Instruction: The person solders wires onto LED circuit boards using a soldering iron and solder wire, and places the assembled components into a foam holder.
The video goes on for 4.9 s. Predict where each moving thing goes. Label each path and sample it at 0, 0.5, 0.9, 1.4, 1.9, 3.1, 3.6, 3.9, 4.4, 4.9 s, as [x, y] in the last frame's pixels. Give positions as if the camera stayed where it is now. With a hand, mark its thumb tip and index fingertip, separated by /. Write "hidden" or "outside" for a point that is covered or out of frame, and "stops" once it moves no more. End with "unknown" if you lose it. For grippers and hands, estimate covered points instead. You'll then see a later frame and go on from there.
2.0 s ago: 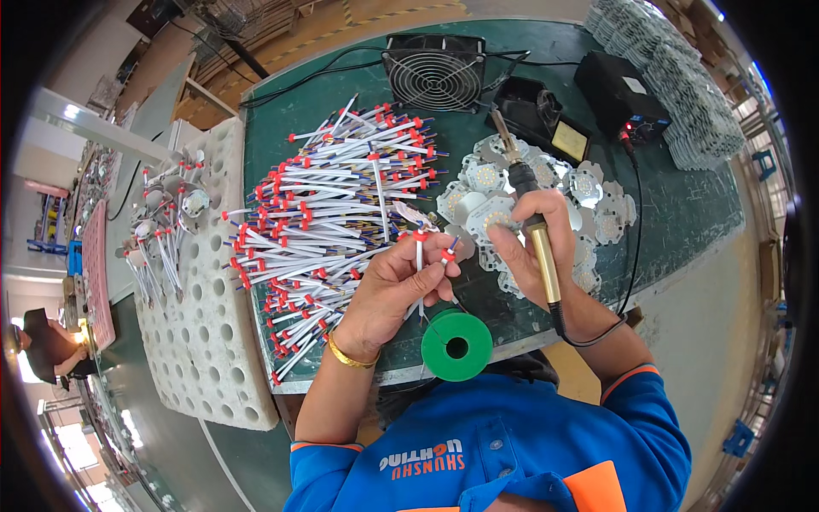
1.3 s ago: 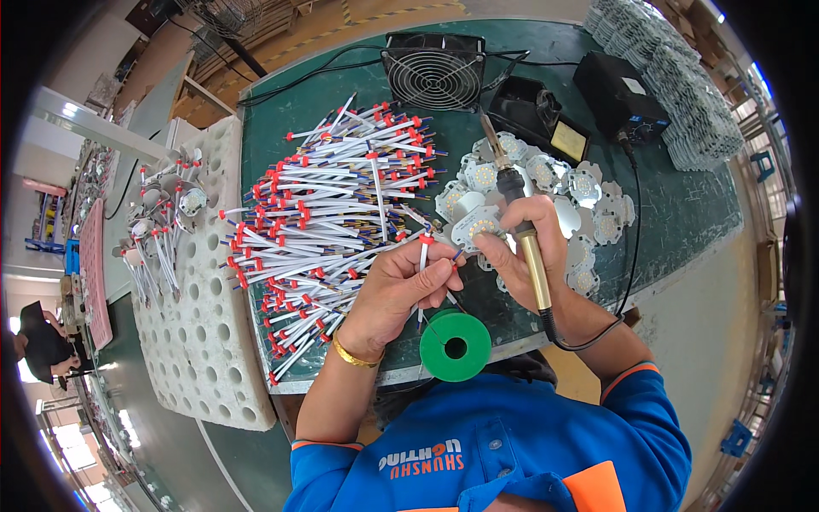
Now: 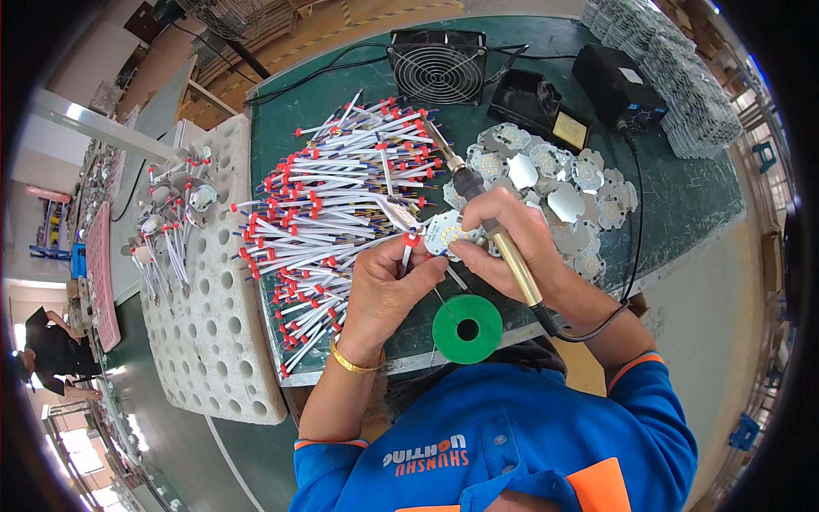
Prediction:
soldering iron: [489, 220] [498, 235] [558, 332] [542, 348] [537, 347] [494, 236] [505, 240] [506, 235] [511, 239] [514, 246]
LED board with attached white wire: [399, 215] [394, 225] [363, 253] [364, 256] [362, 259] [396, 230] [391, 232] [395, 232] [393, 242] [395, 245]
white LED board: [449, 233] [445, 243] [429, 258] [434, 261] [433, 262] [450, 245] [460, 246] [460, 244] [467, 245] [470, 250]
white wire with red plug: [429, 262] [428, 271] [414, 291] [419, 293] [418, 294] [429, 268] [431, 267] [434, 265] [438, 269] [441, 272]
left hand: [443, 263]/[434, 265] [437, 275]/[433, 273] [427, 288]/[418, 301] [429, 295]/[423, 304] [429, 297]/[421, 305] [443, 272]/[439, 272] [428, 270]/[431, 249] [433, 269]/[436, 251] [443, 271]/[439, 249] [449, 274]/[443, 250]
right hand: [460, 246]/[473, 223] [464, 258]/[476, 231] [554, 402]/[544, 339] [544, 362]/[529, 364] [538, 359]/[526, 365] [466, 252]/[471, 233] [466, 251]/[491, 245] [464, 253]/[492, 240] [469, 255]/[498, 240] [472, 262]/[503, 249]

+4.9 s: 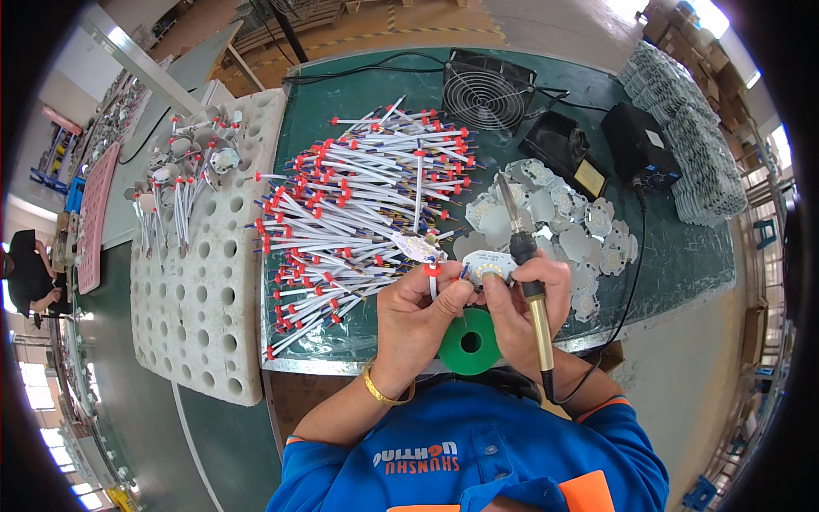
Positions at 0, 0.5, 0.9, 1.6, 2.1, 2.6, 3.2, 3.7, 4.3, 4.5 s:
soldering iron: [529, 271] [541, 276] [567, 340] [546, 361] [536, 364] [544, 354] [513, 291] [509, 287] [540, 247] [532, 244]
LED board with attached white wire: [418, 248] [406, 249] [428, 277] [441, 278] [436, 273] [443, 269] [444, 262] [429, 248] [309, 250] [184, 229]
white LED board: [488, 268] [470, 282] [467, 306] [475, 310] [472, 310] [476, 311] [476, 307] [471, 308] [360, 238] [221, 215]
white wire with red plug: [457, 283] [439, 286] [413, 320] [419, 321] [416, 321] [425, 316] [446, 305] [447, 305] [359, 264] [217, 237]
left hand: [465, 286]/[462, 262] [445, 284]/[447, 278] [443, 312]/[440, 299] [450, 313]/[444, 307] [446, 310]/[440, 310] [451, 306]/[444, 309] [455, 301]/[455, 298] [449, 276]/[461, 296] [353, 266]/[366, 261] [219, 241]/[226, 227]
right hand: [486, 279]/[518, 272] [504, 294]/[530, 281] [564, 385]/[561, 346] [543, 370]/[534, 383] [531, 375]/[518, 385] [540, 369]/[529, 375] [491, 309]/[501, 296] [483, 303]/[497, 293] [525, 253]/[531, 236] [518, 251]/[522, 234]

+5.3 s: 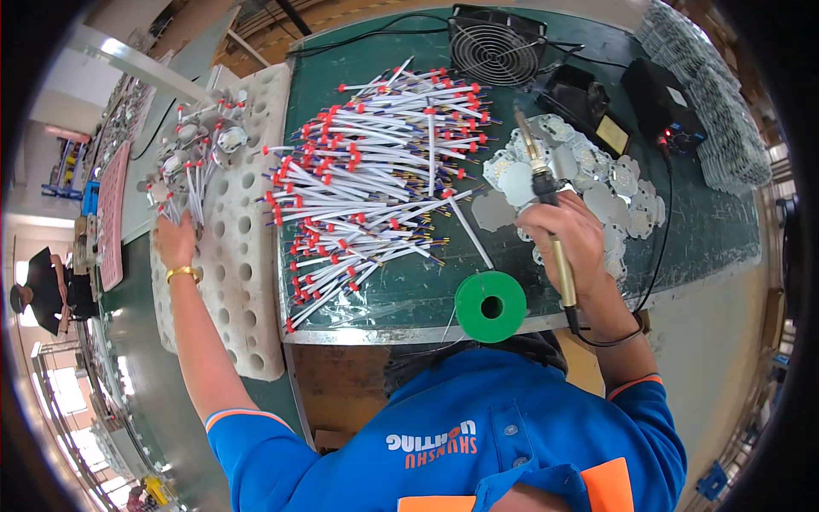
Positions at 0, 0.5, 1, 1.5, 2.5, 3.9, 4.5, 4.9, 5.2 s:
soldering iron: [550, 218] [500, 220] [500, 209] [530, 189] [560, 179] [588, 181] [566, 192] [573, 186] [559, 196]
white wire with red plug: [470, 230] [470, 230] [475, 238] [459, 197] [474, 206] [475, 210] [480, 215] [477, 210] [476, 218]
white LED board: [493, 210] [493, 210] [487, 206] [515, 190] [515, 188] [540, 185] [525, 200] [534, 181] [514, 203]
left hand: [185, 215]/[163, 218] [396, 233]/[402, 211] [466, 219]/[449, 195] [432, 172]/[413, 154] [483, 209]/[488, 187] [490, 212]/[489, 196] [496, 218]/[496, 208] [493, 211]/[495, 200] [492, 221]/[494, 211]
right hand: [525, 228]/[531, 212] [507, 228]/[499, 219] [500, 220]/[499, 213] [516, 197]/[517, 189] [523, 194]/[546, 170] [552, 190]/[569, 185] [535, 208]/[552, 200] [543, 192]/[558, 180] [530, 206]/[545, 183]

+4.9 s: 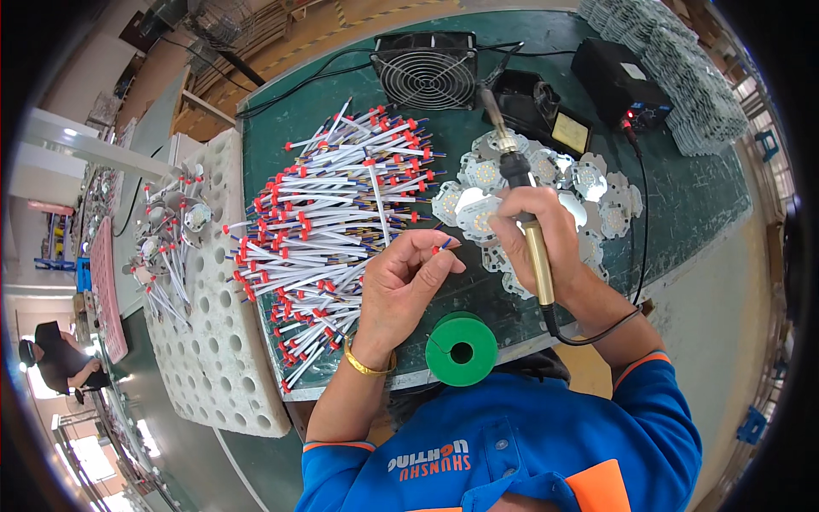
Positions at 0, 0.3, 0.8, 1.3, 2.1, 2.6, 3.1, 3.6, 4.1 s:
soldering iron: [525, 211] [512, 224] [512, 227] [563, 226] [539, 374] [535, 371] [535, 371] [537, 369] [506, 267]
white wire with red plug: [433, 253] [434, 262] [435, 269] [391, 287] [401, 334] [405, 336] [404, 338] [403, 326] [425, 323]
white LED board: [481, 216] [467, 241] [465, 245] [418, 250] [427, 295] [432, 298] [432, 299] [428, 289] [457, 292]
left hand: [448, 252]/[450, 239] [450, 262]/[452, 250] [456, 269]/[449, 272] [412, 283]/[415, 270] [421, 329]/[425, 320] [424, 333]/[427, 316] [425, 333]/[427, 320] [425, 321]/[421, 332] [444, 316]/[446, 313]
right hand: [496, 223]/[506, 211] [485, 240]/[492, 217] [478, 246]/[490, 225] [524, 272]/[534, 242] [550, 382]/[533, 400] [547, 380]/[528, 400] [546, 383]/[527, 399] [538, 379]/[525, 391] [482, 293]/[486, 269]

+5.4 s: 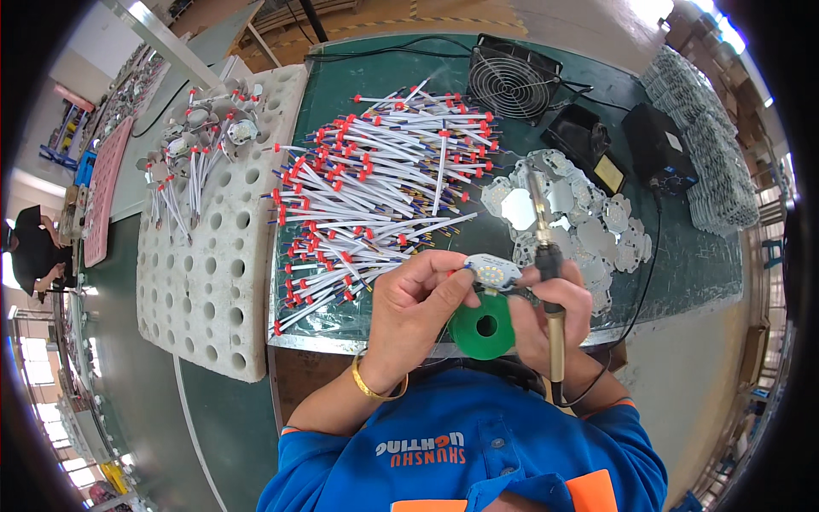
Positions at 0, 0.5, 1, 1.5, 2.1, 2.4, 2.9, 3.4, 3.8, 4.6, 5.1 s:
soldering iron: [550, 275] [570, 355] [556, 356] [546, 353] [552, 358] [547, 355] [574, 316] [541, 258] [538, 257] [578, 247] [574, 243]
white wire with red plug: [448, 276] [440, 296] [440, 300] [442, 298] [444, 300] [444, 300] [458, 279] [472, 263] [467, 277] [349, 252] [377, 249]
white LED board: [493, 271] [487, 292] [490, 295] [495, 295] [497, 297] [497, 299] [497, 288] [503, 270] [494, 276] [316, 260] [375, 238]
left hand: [465, 278]/[470, 265] [460, 297]/[466, 285] [464, 301]/[473, 287] [468, 297]/[476, 286] [465, 301]/[476, 292] [469, 301]/[476, 289] [470, 284]/[479, 274] [477, 258]/[484, 258] [478, 252]/[482, 273] [364, 236]/[404, 241] [382, 247]/[403, 217]
right hand: [512, 292]/[545, 284] [569, 371]/[570, 366] [555, 368]/[550, 375] [551, 364]/[540, 371] [556, 370]/[544, 378] [546, 371]/[539, 376] [567, 334]/[565, 324] [519, 264]/[529, 252] [508, 266]/[519, 256] [557, 266]/[568, 251] [558, 261]/[563, 238]

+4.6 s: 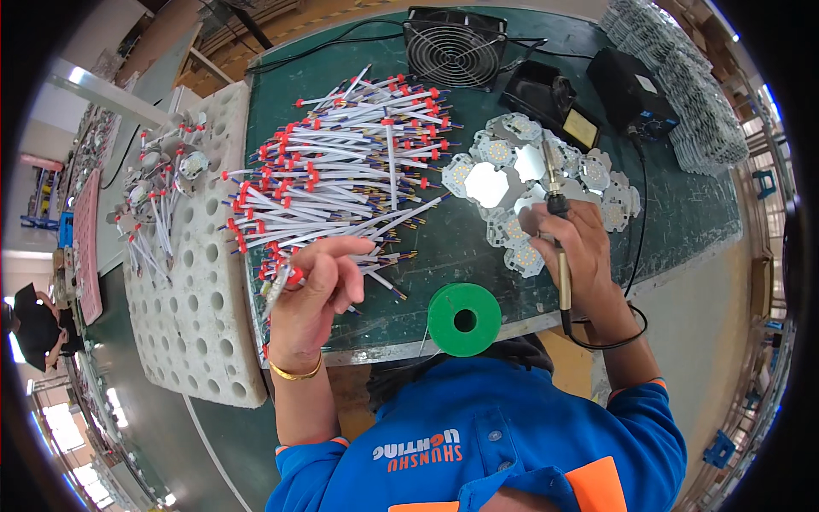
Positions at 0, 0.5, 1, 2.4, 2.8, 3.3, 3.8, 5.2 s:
soldering iron: [558, 218] [553, 212] [582, 197] [540, 190] [532, 180] [541, 157] [540, 166] [527, 187]
white wire with red plug: [307, 273] [342, 259] [309, 286] [291, 260] [381, 246] [415, 244] [423, 256] [414, 256]
white LED board: [276, 288] [337, 247] [299, 287] [224, 248] [346, 199] [396, 204] [410, 217] [415, 244]
white wire with red plug: hidden hidden hidden [306, 231] [409, 218] [430, 229] [443, 235] [444, 220]
white LED board: hidden hidden [540, 197] [489, 208] [477, 187] [483, 163] [482, 167] [469, 196]
left hand: [317, 255]/[364, 248] [347, 255]/[362, 220] [316, 279]/[322, 255] [225, 220]/[243, 213] [370, 179]/[380, 183] [432, 185]/[445, 178] [451, 204]/[462, 202] [459, 230]/[452, 207]
right hand: [539, 241]/[547, 224] [540, 233]/[540, 210] [563, 201]/[566, 186] [508, 220]/[525, 189] [493, 203]/[517, 168] [495, 182]/[527, 143] [490, 188]/[522, 154] [486, 208]/[508, 176]

